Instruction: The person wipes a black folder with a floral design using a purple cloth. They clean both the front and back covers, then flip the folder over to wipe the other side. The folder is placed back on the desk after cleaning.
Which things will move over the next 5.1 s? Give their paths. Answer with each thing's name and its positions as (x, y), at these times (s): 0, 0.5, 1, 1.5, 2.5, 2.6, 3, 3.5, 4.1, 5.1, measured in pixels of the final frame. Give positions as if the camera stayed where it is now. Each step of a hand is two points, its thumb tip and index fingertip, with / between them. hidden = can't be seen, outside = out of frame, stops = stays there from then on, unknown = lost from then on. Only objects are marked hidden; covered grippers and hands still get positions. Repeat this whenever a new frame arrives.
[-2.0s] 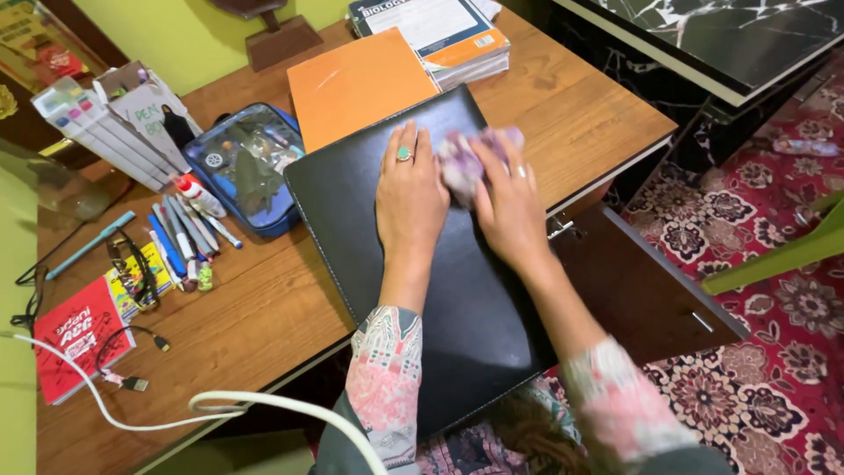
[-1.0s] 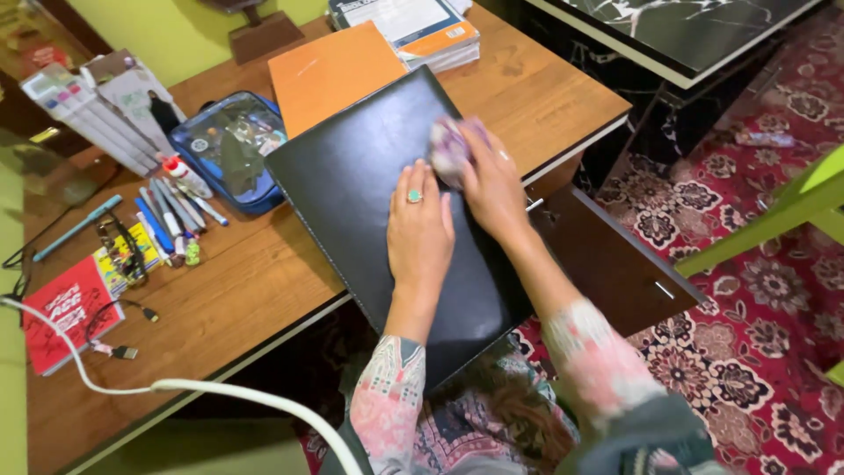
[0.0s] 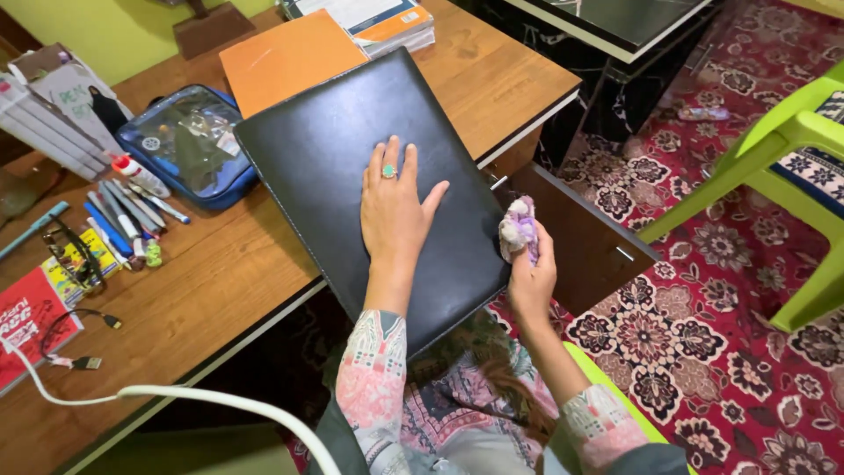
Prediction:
black folder with floral cover: (378, 198) (343, 170) (342, 165) (344, 166) (331, 179) (334, 181) (334, 177) (330, 172) (331, 171) (344, 165)
purple cloth: (520, 230) (483, 187) (423, 259) (434, 241) (365, 185) (313, 221) (247, 153) (248, 91) (188, 138) (166, 132)
left hand: (443, 185)/(408, 149) (403, 157)/(374, 125) (410, 169)/(388, 144) (410, 169)/(387, 143) (306, 226)/(237, 224) (297, 230)/(242, 224) (301, 228)/(254, 231) (298, 222)/(260, 231) (299, 222)/(257, 233) (238, 157)/(195, 155)
right hand: (518, 238)/(528, 219) (487, 201)/(505, 179) (433, 281)/(423, 247) (435, 270)/(432, 241) (374, 205)/(365, 170) (327, 235)/(311, 203) (259, 175)/(245, 141) (253, 107)/(241, 76) (185, 156)/(162, 118) (177, 124)/(176, 102)

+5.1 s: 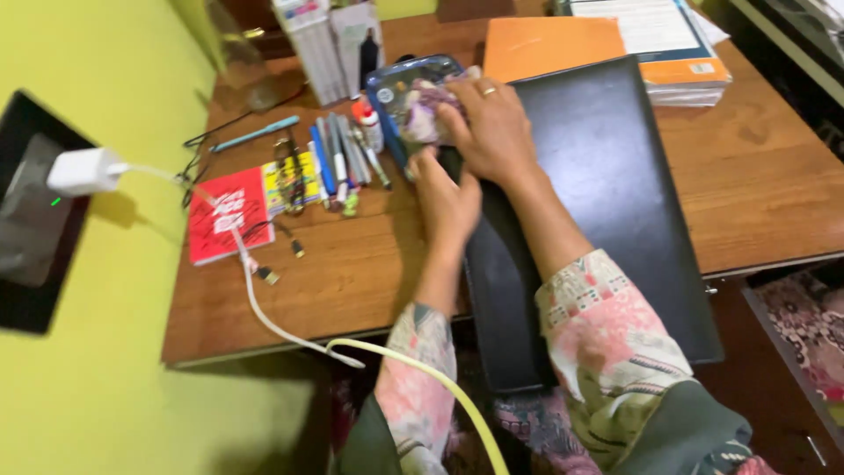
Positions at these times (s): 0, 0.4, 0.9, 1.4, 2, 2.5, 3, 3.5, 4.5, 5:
black folder with floral cover: (578, 218) (570, 223) (552, 237) (566, 239) (564, 241) (545, 247) (571, 241) (578, 223) (587, 226) (593, 229)
purple cloth: (430, 108) (425, 103) (568, 57) (439, 102) (441, 100) (576, 60) (457, 111) (474, 153) (453, 220) (451, 152)
left hand: (474, 157)/(436, 136) (462, 119)/(451, 103) (472, 122)/(455, 109) (471, 125)/(451, 105) (473, 124)/(455, 106) (469, 123)/(453, 108) (464, 130)/(446, 106) (469, 190)/(466, 159) (453, 219)/(458, 197) (453, 146)/(461, 127)
right hand: (446, 106)/(453, 82) (444, 105)/(452, 88) (576, 41)/(587, 52) (450, 90)/(466, 91) (450, 97)/(465, 96) (590, 55)/(607, 62) (457, 143)/(463, 109) (527, 123)/(510, 101) (501, 161)/(495, 149) (501, 176)/(486, 160)

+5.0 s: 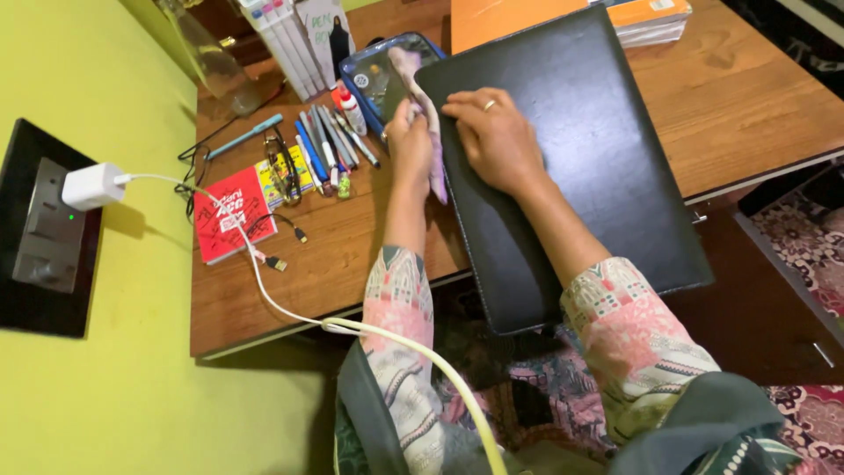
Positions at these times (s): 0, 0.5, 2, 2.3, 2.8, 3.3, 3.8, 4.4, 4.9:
black folder with floral cover: (564, 166) (559, 159) (561, 179) (563, 181) (557, 179) (558, 187) (560, 182) (559, 179) (548, 172)
purple cloth: (422, 119) (455, 234) (496, 338) (488, 311) (507, 351) (517, 347) (555, 346) (602, 330) (666, 284)
left hand: (422, 112)/(428, 93) (455, 241)/(448, 220) (495, 333)/(489, 317) (480, 292)/(480, 281) (518, 359)/(492, 332) (482, 355)/(494, 337) (533, 321)/(534, 309) (580, 342)/(538, 318) (543, 325)/(534, 318)
right hand: (464, 126)/(448, 113) (454, 124)/(441, 117) (541, 353)/(518, 292) (541, 354)/(518, 291) (542, 344)/(545, 295) (552, 355)/(556, 337) (579, 338)/(585, 323) (617, 325)/(630, 293) (675, 280)/(697, 250)

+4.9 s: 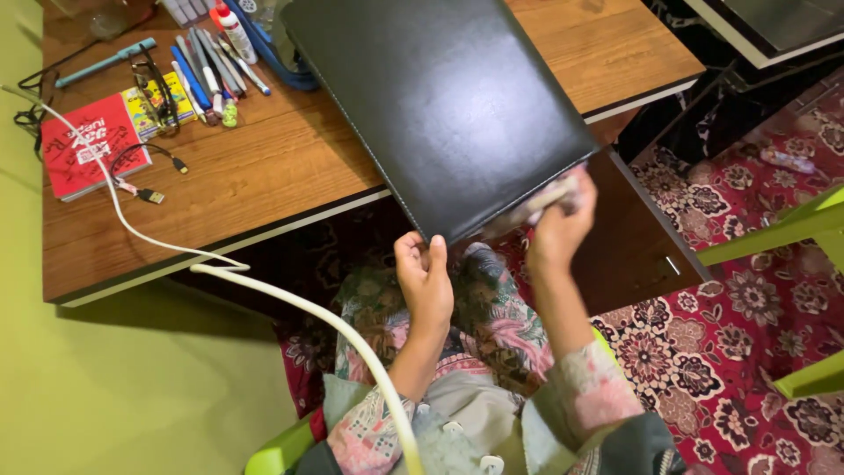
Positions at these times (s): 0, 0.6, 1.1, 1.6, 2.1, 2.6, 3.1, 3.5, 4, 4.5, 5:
black folder with floral cover: (438, 86) (435, 93) (437, 95) (430, 90) (434, 97) (443, 87) (438, 83) (439, 86) (446, 107) (461, 95) (490, 53)
purple cloth: (547, 201) (492, 241) (557, 195) (439, 206) (490, 126) (464, 42) outside (346, 1) (548, 54) (558, 82) (556, 145)
left hand: (440, 239)/(433, 235) (455, 237)/(438, 234) (456, 236)/(436, 235) (434, 228)/(418, 228) (433, 164)/(396, 129) (388, 119)/(332, 107) (384, 96)/(341, 68) (382, 101)/(330, 77) (383, 101)/(320, 109) (335, 66)/(357, 18) (452, 54)/(367, 52)
right hand: (554, 197)/(570, 166) (491, 239)/(510, 217) (567, 178)/(554, 186) (440, 225)/(440, 183) (490, 136)/(480, 96) (460, 53)/(460, 17) outside (358, 17)/outside (547, 61)/(555, 42) (540, 80)/(532, 70) (545, 106)/(531, 89)

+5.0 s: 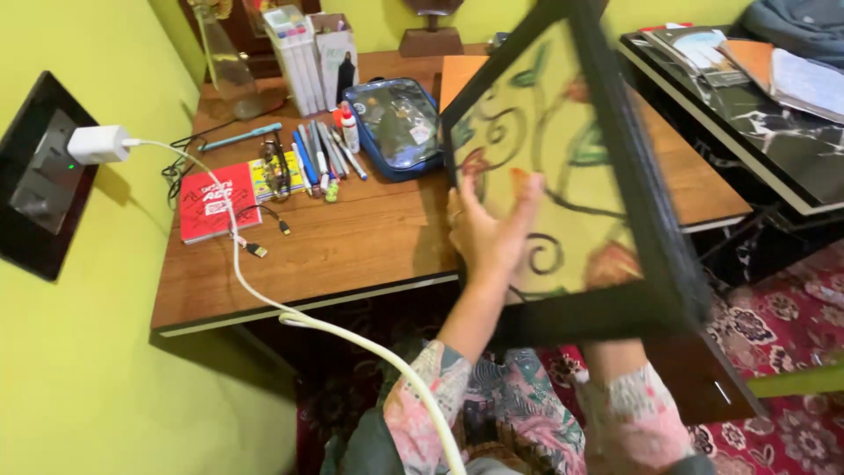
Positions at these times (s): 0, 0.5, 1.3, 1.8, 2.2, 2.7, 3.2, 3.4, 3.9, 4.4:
black folder with floral cover: (561, 178) (555, 204) (535, 218) (533, 213) (534, 211) (528, 210) (530, 207) (532, 212) (536, 214) (531, 218)
purple cloth: (612, 259) (665, 197) (514, 215) (555, 167) (455, 149) (437, 161) (518, 116) (453, 131) (528, 181) (583, 157)
left hand: (544, 184)/(468, 168) (554, 204)/(466, 190) (482, 218)/(454, 207) (479, 218)/(455, 206) (477, 217)/(453, 204) (469, 216)/(442, 200) (473, 217)/(452, 202) (474, 218)/(449, 205) (479, 220)/(456, 188) (525, 126)/(510, 100)
right hand: (604, 226)/(592, 210) (663, 190)/(637, 181) (498, 237)/(503, 200) (544, 182)/(546, 142) (444, 175)/(434, 137) (435, 182)/(425, 151) (503, 120)/(505, 94) (439, 149)/(436, 111) (520, 202)/(519, 166) (569, 177)/(582, 140)

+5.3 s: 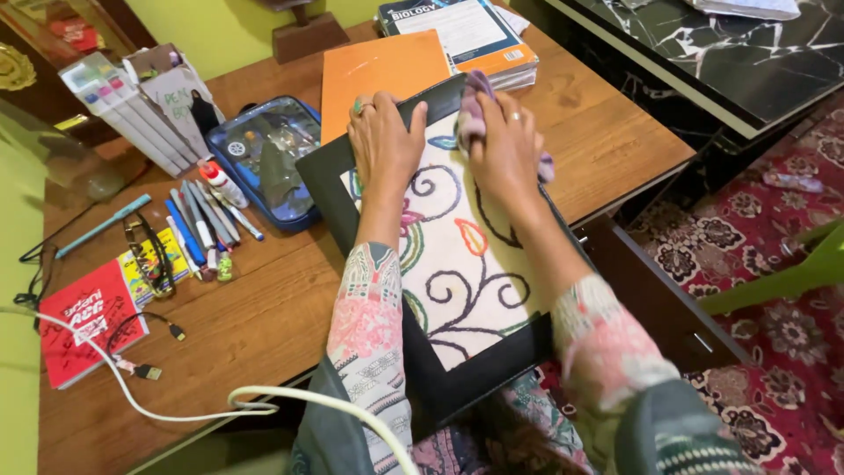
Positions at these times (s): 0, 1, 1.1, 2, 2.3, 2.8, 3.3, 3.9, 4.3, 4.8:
purple cloth: (485, 121) (501, 147) (499, 151) (561, 262) (488, 406) (534, 319) (464, 292) (513, 309) (430, 333) (431, 237)
left hand: (425, 109)/(395, 106) (440, 121)/(408, 103) (446, 149)/(440, 129) (487, 269)/(470, 226) (486, 269)/(472, 229) (475, 364)/(457, 321) (438, 388)/(400, 351) (429, 375)/(415, 345) (440, 359)/(417, 340) (439, 350)/(417, 337)
right hand: (477, 139)/(481, 96) (492, 175)/(491, 128) (492, 174)/(489, 128) (554, 282)/(560, 239) (491, 408)/(493, 380) (535, 336)/(532, 296) (461, 304)/(448, 271) (512, 324)/(495, 298) (426, 339)/(412, 311) (425, 256)/(405, 224)

